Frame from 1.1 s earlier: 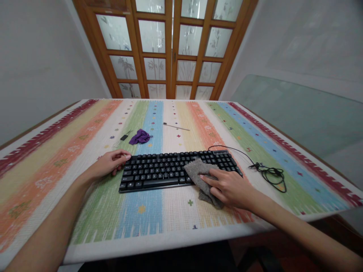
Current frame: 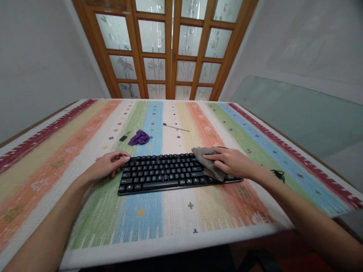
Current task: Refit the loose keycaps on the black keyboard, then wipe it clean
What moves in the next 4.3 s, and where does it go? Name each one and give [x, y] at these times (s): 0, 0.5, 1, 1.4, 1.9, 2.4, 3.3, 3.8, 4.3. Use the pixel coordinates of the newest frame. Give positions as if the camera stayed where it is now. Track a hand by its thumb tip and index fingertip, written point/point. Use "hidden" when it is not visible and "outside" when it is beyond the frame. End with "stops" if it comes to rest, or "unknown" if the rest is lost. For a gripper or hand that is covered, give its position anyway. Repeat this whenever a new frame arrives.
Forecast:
gray cleaning cloth: [209, 162] [212, 162] [220, 163] [208, 164] [221, 165] [212, 162] [210, 153] [214, 158] [228, 159]
right hand: [214, 160]/[203, 158] [212, 160]/[208, 162] [223, 159]/[214, 161] [215, 163]/[203, 163] [221, 163]/[219, 167] [215, 154]/[205, 155] [212, 146]/[205, 149] [210, 152]/[221, 161] [233, 150]/[220, 153]

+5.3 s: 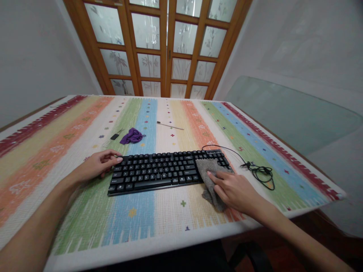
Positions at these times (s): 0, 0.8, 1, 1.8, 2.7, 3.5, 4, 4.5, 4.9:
gray cleaning cloth: [211, 181] [215, 181] [216, 183] [206, 188] [201, 171] [204, 173] [207, 179] [216, 154] [215, 154]
right hand: [215, 184]/[206, 175] [218, 184]/[209, 177] [222, 182]/[212, 179] [211, 188]/[203, 184] [210, 187]/[198, 176] [214, 191]/[201, 181] [225, 191]/[207, 186] [226, 156]/[212, 152] [224, 157]/[210, 157]

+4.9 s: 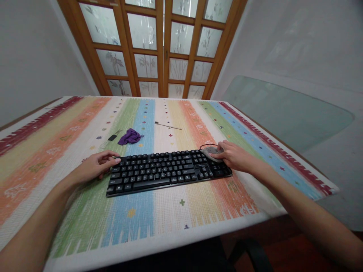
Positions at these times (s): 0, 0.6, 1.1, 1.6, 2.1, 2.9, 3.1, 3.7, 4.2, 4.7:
gray cleaning cloth: [213, 153] [229, 155] [211, 155] [222, 156] [227, 161] [234, 161] [224, 156] [234, 171] [213, 162] [221, 163]
right hand: [221, 155]/[207, 156] [234, 156]/[223, 156] [221, 159]/[206, 159] [230, 159]/[215, 159] [234, 168]/[219, 163] [244, 164]/[227, 157] [232, 161]/[219, 156] [241, 177]/[228, 171] [222, 167]/[208, 163] [231, 167]/[216, 162]

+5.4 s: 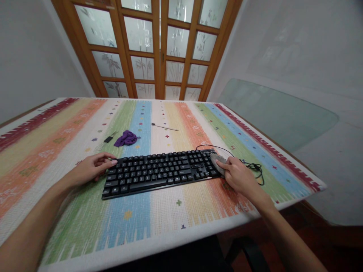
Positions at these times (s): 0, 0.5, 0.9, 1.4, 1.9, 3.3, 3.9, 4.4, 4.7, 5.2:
gray cleaning cloth: [219, 164] [224, 174] [223, 166] [214, 169] [217, 168] [205, 157] [212, 173] [207, 155] [211, 162] [215, 168]
right hand: [227, 168]/[215, 162] [233, 181]/[220, 173] [233, 172]/[219, 162] [222, 177]/[212, 170] [227, 174]/[213, 168] [215, 166]/[199, 158] [226, 184]/[207, 174] [217, 163]/[201, 154] [222, 171]/[205, 164] [230, 178]/[210, 168]

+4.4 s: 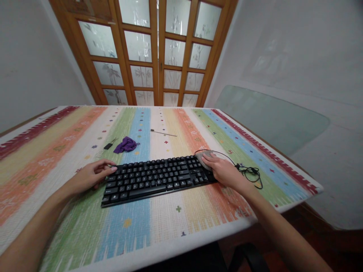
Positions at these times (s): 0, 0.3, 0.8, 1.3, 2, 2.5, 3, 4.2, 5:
gray cleaning cloth: [205, 159] [210, 166] [214, 173] [204, 158] [213, 175] [213, 163] [206, 163] [205, 158] [213, 176]
right hand: [215, 167]/[199, 159] [220, 176]/[203, 169] [228, 182]/[209, 173] [212, 168]/[197, 159] [224, 186]/[206, 178] [223, 170]/[206, 162] [215, 172]/[198, 164] [212, 167]/[196, 161] [226, 189]/[205, 178]

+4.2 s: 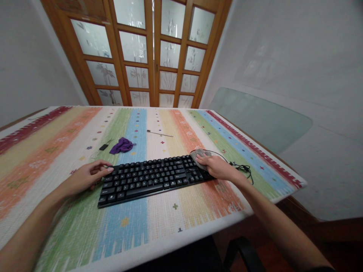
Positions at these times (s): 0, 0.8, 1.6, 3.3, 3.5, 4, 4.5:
gray cleaning cloth: [200, 158] [208, 175] [184, 158] [192, 167] [174, 159] [121, 169] [121, 173]
left hand: [116, 169]/[113, 169] [116, 169]/[113, 169] [117, 169]/[113, 169] [116, 169]/[113, 169] [115, 169]/[113, 170] [109, 160]/[110, 169] [108, 159]/[110, 168]
right hand: [208, 166]/[192, 161] [220, 186]/[201, 177] [190, 161]/[183, 161] [205, 172]/[191, 172] [187, 166]/[172, 165] [133, 173]/[120, 173] [124, 186]/[113, 183]

